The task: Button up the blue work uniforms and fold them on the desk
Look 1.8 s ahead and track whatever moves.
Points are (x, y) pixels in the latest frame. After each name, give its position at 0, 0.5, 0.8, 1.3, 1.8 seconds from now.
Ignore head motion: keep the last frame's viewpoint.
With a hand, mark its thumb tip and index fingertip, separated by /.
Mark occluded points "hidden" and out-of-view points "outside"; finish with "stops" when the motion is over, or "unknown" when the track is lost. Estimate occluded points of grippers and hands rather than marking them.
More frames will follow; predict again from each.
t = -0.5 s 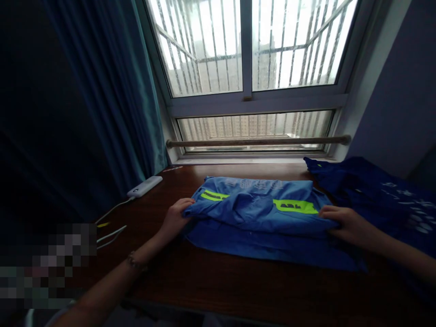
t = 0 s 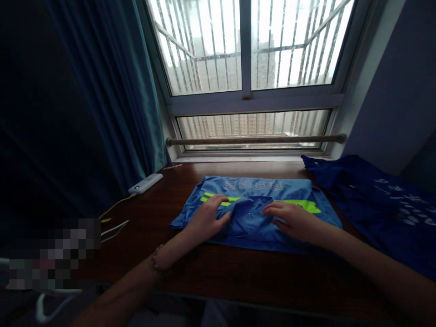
left hand: (228, 215)/(231, 204) (256, 227)/(254, 220) (276, 249)/(275, 250) (283, 258)/(273, 252) (273, 240)/(264, 230)
right hand: (276, 223)/(265, 219) (268, 217)/(263, 218) (282, 211)/(276, 210) (262, 196)/(266, 201) (268, 195)/(268, 195)

